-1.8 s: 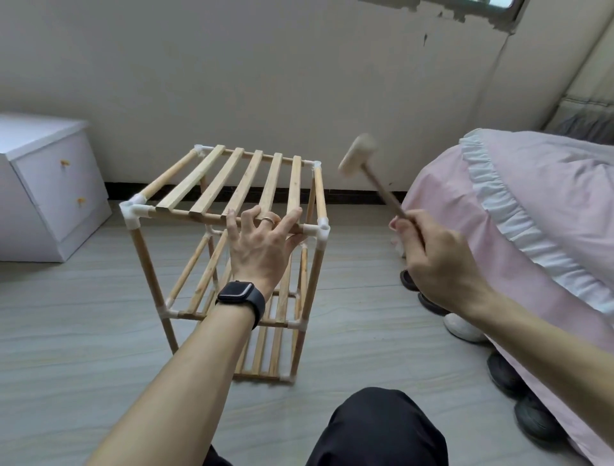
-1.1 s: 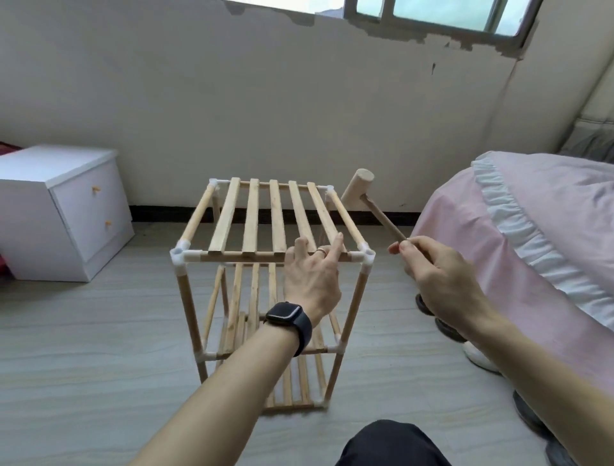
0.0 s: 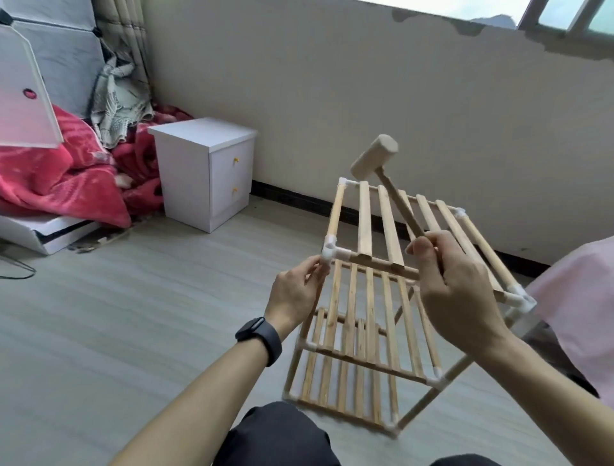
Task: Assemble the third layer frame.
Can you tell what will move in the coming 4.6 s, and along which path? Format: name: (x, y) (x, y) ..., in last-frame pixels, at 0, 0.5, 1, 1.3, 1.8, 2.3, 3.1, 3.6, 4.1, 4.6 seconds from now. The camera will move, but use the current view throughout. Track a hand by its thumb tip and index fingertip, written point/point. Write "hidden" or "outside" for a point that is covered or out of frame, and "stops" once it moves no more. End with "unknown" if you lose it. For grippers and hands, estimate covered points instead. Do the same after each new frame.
three-tier wooden slatted shelf: (384, 303) (383, 303) (381, 300) (383, 301) (408, 303) (411, 302) (427, 295) (423, 304) (416, 319) (418, 316)
small wooden mallet: (393, 192) (377, 215) (390, 208) (375, 222) (446, 222) (426, 221) (505, 329) (507, 344) (609, 395) (499, 353)
left hand: (327, 262)/(329, 261) (327, 264)/(328, 259) (327, 265)/(327, 261) (334, 266)/(333, 260) (380, 286)/(384, 280) (387, 288)/(387, 281) (376, 234)/(393, 220) (398, 255)/(388, 250) (460, 291)/(471, 277) (392, 251)/(370, 261)
right hand: (412, 246)/(403, 259) (399, 263)/(393, 273) (405, 261)/(398, 270) (417, 239)/(411, 224) (455, 151)/(443, 170) (436, 152)/(447, 186) (403, 259)/(414, 256) (435, 306)/(435, 295) (547, 301)/(543, 280) (443, 294)/(439, 296)

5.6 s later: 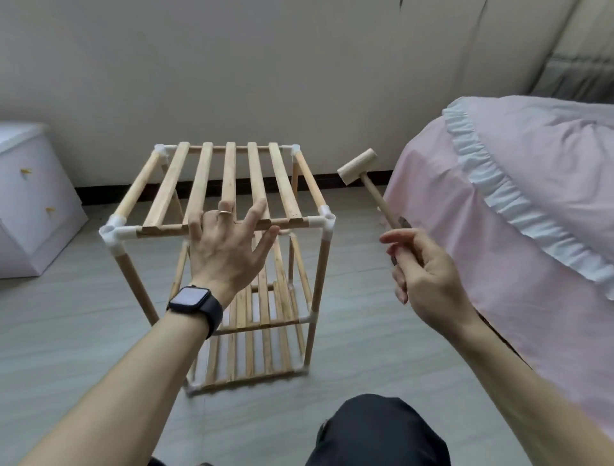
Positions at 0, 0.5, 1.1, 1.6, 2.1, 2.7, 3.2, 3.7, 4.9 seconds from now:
three-tier wooden slatted shelf: (240, 264) (236, 268) (233, 267) (233, 269) (235, 269) (227, 274) (233, 270) stops
small wooden mallet: (377, 196) (361, 225) (379, 148) (369, 227) (365, 228) (206, 212) (189, 234) (190, 169) (213, 171)
left hand: (272, 228)/(256, 202) (272, 232)/(259, 204) (272, 233)/(259, 205) (271, 234)/(259, 206) (271, 234)/(260, 205) (126, 253)/(128, 245) (168, 259)/(177, 253) (172, 261)/(178, 253) (174, 263)/(177, 251)
right hand: (398, 243)/(382, 243) (399, 254)/(387, 244) (419, 183)/(413, 210) (400, 245)/(407, 262) (401, 249)/(404, 264) (249, 239)/(244, 258) (231, 252)/(238, 271) (227, 236)/(236, 257) (207, 107)/(202, 117)

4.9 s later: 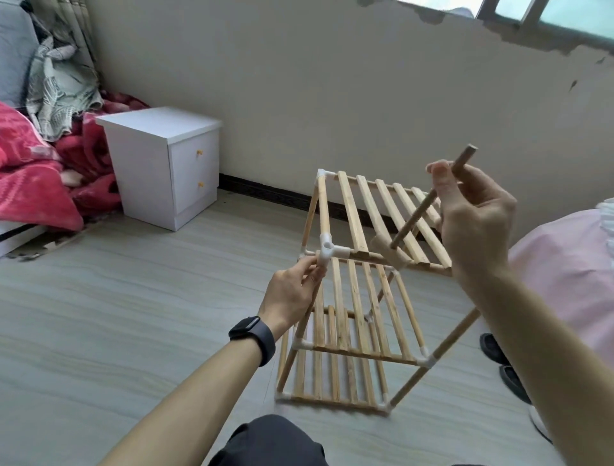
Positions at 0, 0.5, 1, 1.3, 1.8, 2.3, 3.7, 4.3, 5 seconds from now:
three-tier wooden slatted shelf: (365, 288) (363, 285) (364, 286) (364, 287) (370, 291) (369, 290) (389, 279) (402, 278) (395, 280)
small wooden mallet: (418, 211) (345, 195) (355, 205) (383, 214) (379, 237) (386, 219) (487, 378) (448, 446) (447, 452)
left hand: (321, 267)/(322, 257) (321, 265)/(322, 255) (321, 267)/(322, 255) (321, 266)/(323, 256) (324, 265)/(325, 259) (321, 269)/(322, 257) (429, 275)/(437, 239) (445, 284)/(435, 248) (427, 243)/(425, 225)
right hand: (442, 163)/(430, 168) (342, 131)/(347, 167) (368, 143)/(363, 173) (425, 197)/(402, 216) (401, 280)/(394, 243) (412, 268)/(402, 279) (477, 411)/(470, 403) outside (496, 260)/(480, 270)

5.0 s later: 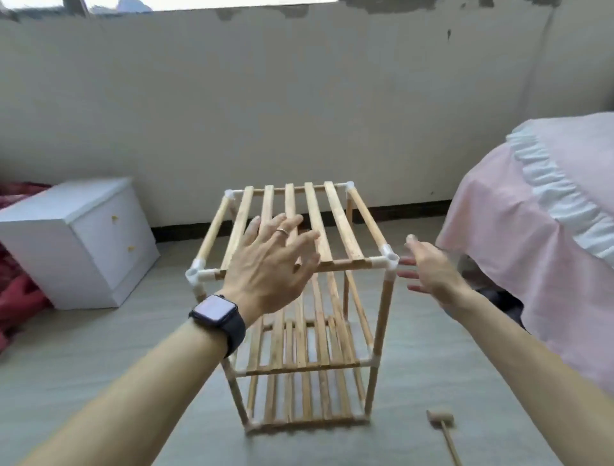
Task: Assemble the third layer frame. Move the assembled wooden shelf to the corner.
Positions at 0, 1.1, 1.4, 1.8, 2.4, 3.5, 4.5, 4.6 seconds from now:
three-tier wooden slatted shelf: (299, 303) (270, 269) (275, 297) (281, 306) (275, 315) (266, 269) (278, 290) (276, 293)
left hand: (315, 252)/(316, 230) (174, 272)/(190, 288) (205, 346)/(194, 318) (218, 401)/(213, 379) (180, 379)/(184, 373) (197, 312)/(208, 321) (210, 400)/(205, 353) (208, 399)/(204, 355)
right hand: (405, 237)/(397, 250) (365, 263)/(356, 283) (355, 331)/(359, 307) (352, 385)/(351, 371) (372, 366)/(366, 359) (340, 292)/(340, 317) (341, 381)/(349, 339) (343, 387)/(350, 342)

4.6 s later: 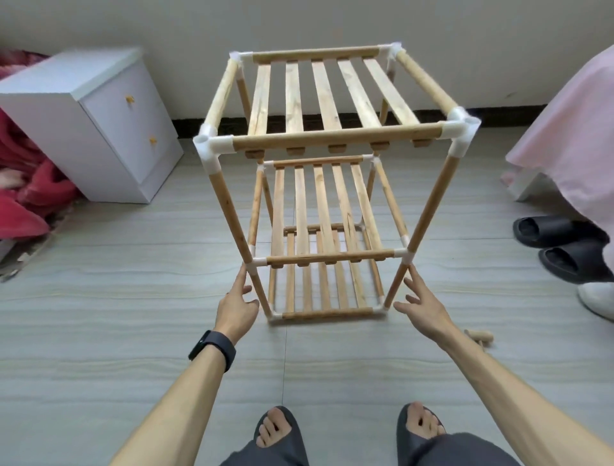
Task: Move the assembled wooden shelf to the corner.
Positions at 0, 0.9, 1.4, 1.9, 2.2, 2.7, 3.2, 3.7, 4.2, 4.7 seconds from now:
three-tier wooden slatted shelf: (326, 200) (327, 177) outside hidden hidden hidden hidden hidden hidden hidden
left hand: (252, 300)/(245, 259) (246, 52)/(239, 79) outside unknown
right hand: (394, 305)/(407, 261) (433, 48)/(422, 89) outside unknown

